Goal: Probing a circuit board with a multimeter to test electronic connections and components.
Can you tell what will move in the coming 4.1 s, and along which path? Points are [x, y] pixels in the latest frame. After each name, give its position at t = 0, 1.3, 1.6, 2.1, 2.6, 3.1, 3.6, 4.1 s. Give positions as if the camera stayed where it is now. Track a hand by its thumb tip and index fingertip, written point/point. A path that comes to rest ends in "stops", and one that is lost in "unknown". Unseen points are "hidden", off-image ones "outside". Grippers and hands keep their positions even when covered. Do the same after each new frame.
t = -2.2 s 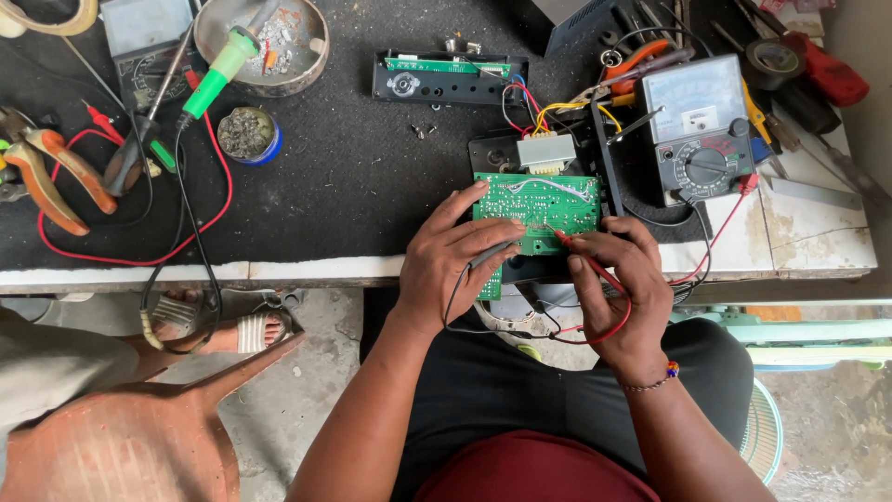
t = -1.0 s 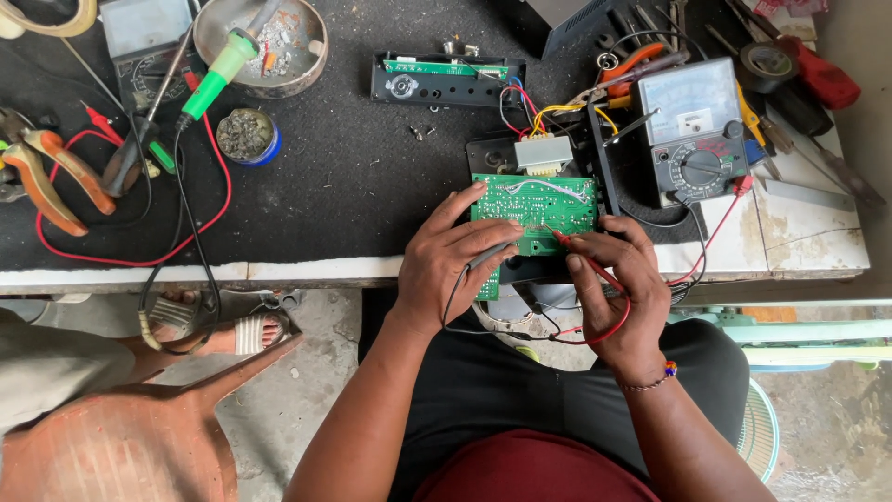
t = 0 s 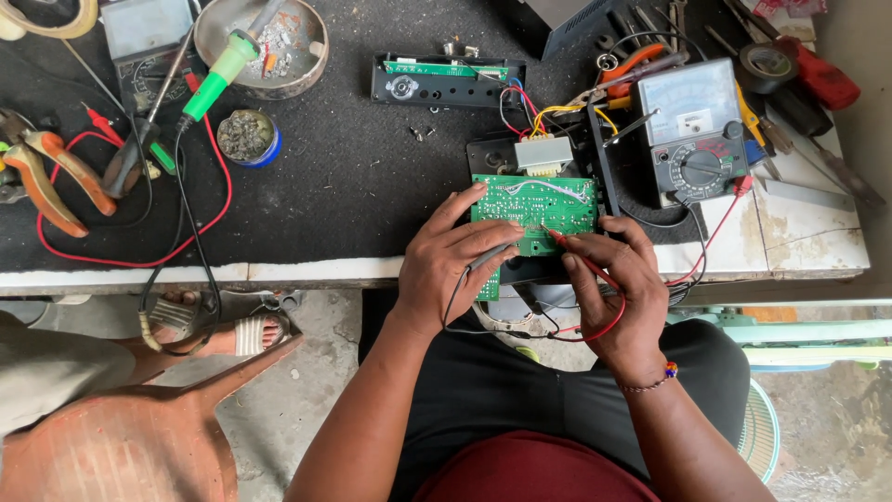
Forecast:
amplifier circuit board: [532, 220] [534, 220] [534, 220] [532, 223] [531, 222] [528, 220] [529, 218] [549, 205]
red multimeter probe: [576, 251] [574, 252] [574, 252] [612, 222] [610, 231] [612, 236] [648, 241] [679, 191]
black multimeter probe: [488, 255] [489, 256] [488, 256] [474, 251] [436, 224] [456, 221] [431, 230] [446, 225]
left hand: [520, 249]/[526, 235] [520, 249]/[526, 235] [521, 250]/[526, 234] [506, 240]/[508, 225] [448, 206]/[458, 180] [440, 274]/[478, 195] [468, 278]/[453, 192] [479, 236]/[473, 198]
right hand: [565, 255]/[569, 241] [566, 255]/[570, 245] [566, 255]/[570, 244] [593, 253]/[593, 225] [562, 277]/[574, 242] [588, 281]/[569, 261] [611, 274]/[596, 264] [652, 205]/[651, 176]

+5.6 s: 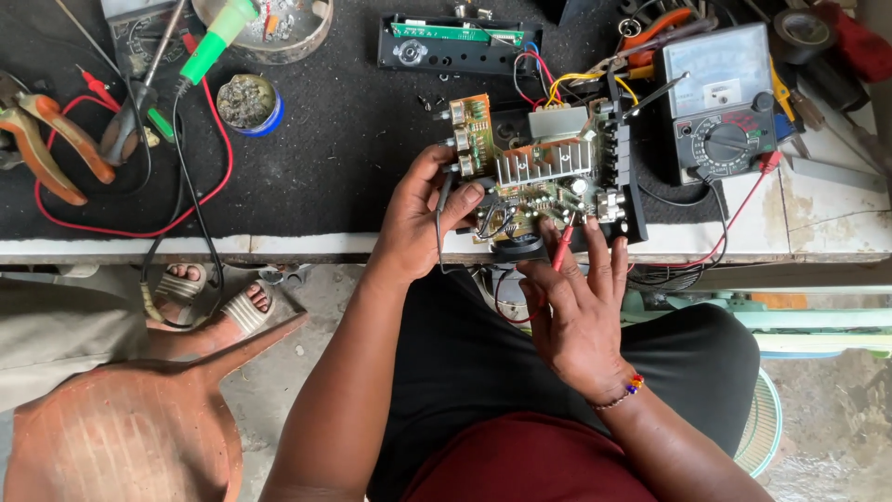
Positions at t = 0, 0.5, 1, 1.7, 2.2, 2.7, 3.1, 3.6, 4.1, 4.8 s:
red multimeter probe: [563, 244] [543, 260] [538, 261] [535, 266] [536, 254] [554, 270] [544, 280] [543, 282] [543, 281] [551, 276]
right hand: [525, 277]/[520, 258] [517, 293]/[505, 274] [512, 295]/[497, 274] [510, 297]/[493, 277] [510, 290]/[495, 274] [518, 314]/[504, 296] [524, 326]/[500, 307] [524, 319]/[497, 309] [524, 318]/[499, 309] [518, 320]/[506, 303]

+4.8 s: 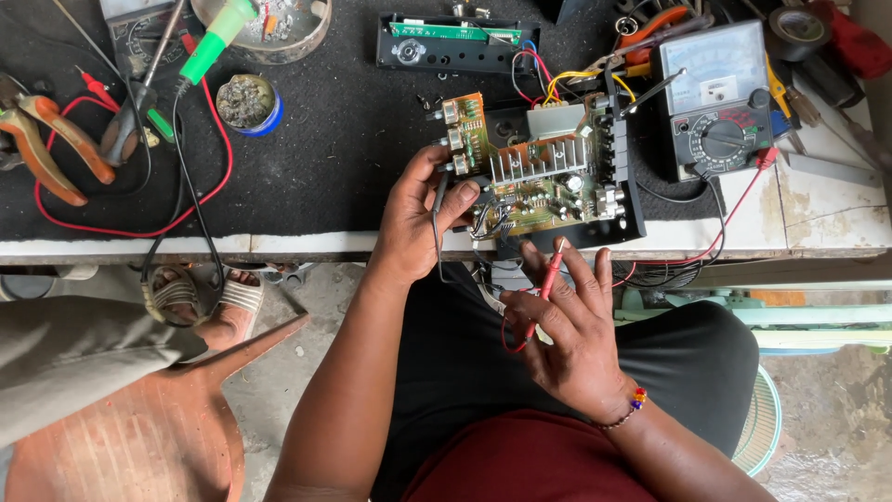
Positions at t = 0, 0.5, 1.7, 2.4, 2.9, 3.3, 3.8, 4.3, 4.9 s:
red multimeter probe: [551, 273] [573, 256] [682, 233] [677, 231] [631, 157] [613, 152] [631, 159] [631, 143] [700, 184]
black multimeter probe: [440, 192] [443, 194] [459, 180] [449, 182] [446, 184] [448, 185] [437, 192] [439, 192] [408, 205]
left hand: [471, 190]/[465, 154] [476, 192]/[470, 156] [489, 179]/[477, 152] [475, 182]/[465, 144] [476, 175]/[460, 150] [479, 179]/[465, 155] [470, 187]/[456, 155] [469, 184]/[456, 155] [426, 193]/[414, 151]
right hand: [518, 317]/[506, 300] [532, 292]/[526, 275] [603, 264]/[622, 245] [598, 266]/[620, 245] [572, 212]/[595, 202] [569, 206]/[585, 190] [563, 205]/[582, 200] [580, 187]/[586, 188] [673, 219]/[667, 184]

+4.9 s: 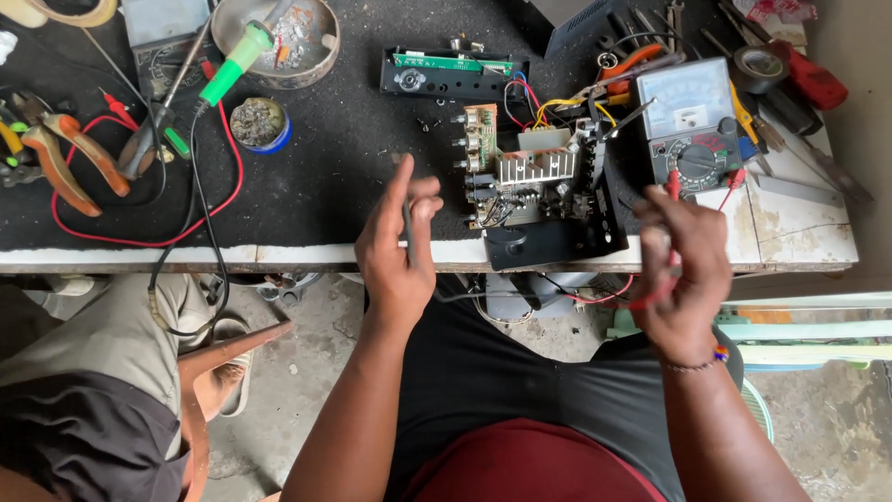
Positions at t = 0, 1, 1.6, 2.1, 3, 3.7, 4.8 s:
red multimeter probe: [673, 198] [557, 246] [555, 242] [555, 238] stops
black multimeter probe: [408, 216] [510, 236] stops
left hand: [425, 206]/[415, 167] [541, 224]/[532, 209] stops
right hand: [651, 229]/[644, 198] [556, 265]/[555, 241] [557, 266]/[556, 241] [556, 262]/[553, 237] stops

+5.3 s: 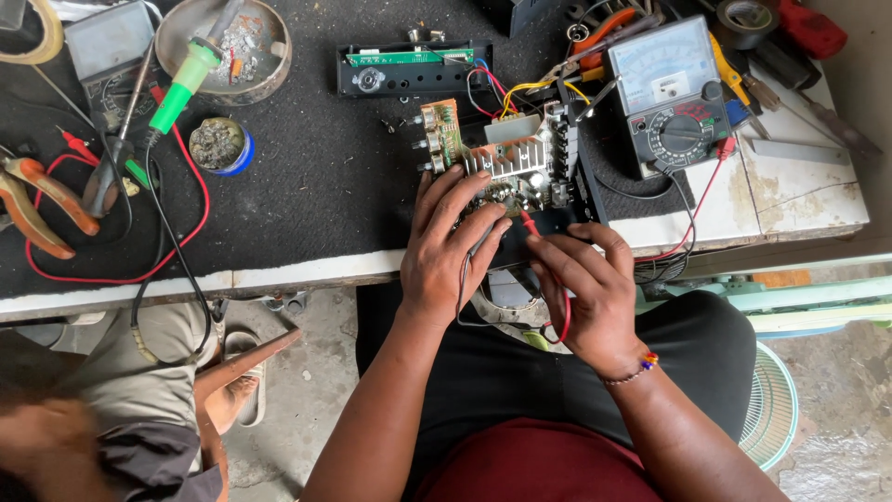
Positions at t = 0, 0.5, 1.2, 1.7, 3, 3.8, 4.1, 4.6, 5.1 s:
red multimeter probe: [535, 233] [758, 116] [694, 95] [694, 83] [736, 56] [745, 111] [715, 140] [688, 141] [677, 138]
analog multimeter with white scale: [670, 96] [670, 96] [667, 95] [668, 94] [660, 98] [664, 150] stops
right hand: [539, 261]/[533, 237] [702, 155]/[718, 137] [698, 146]/[669, 117] [711, 137]/[676, 116] [631, 158]/[703, 74] [619, 198]/[708, 130] [680, 191]/[686, 158] [693, 204]/[670, 171] [690, 196]/[664, 169]

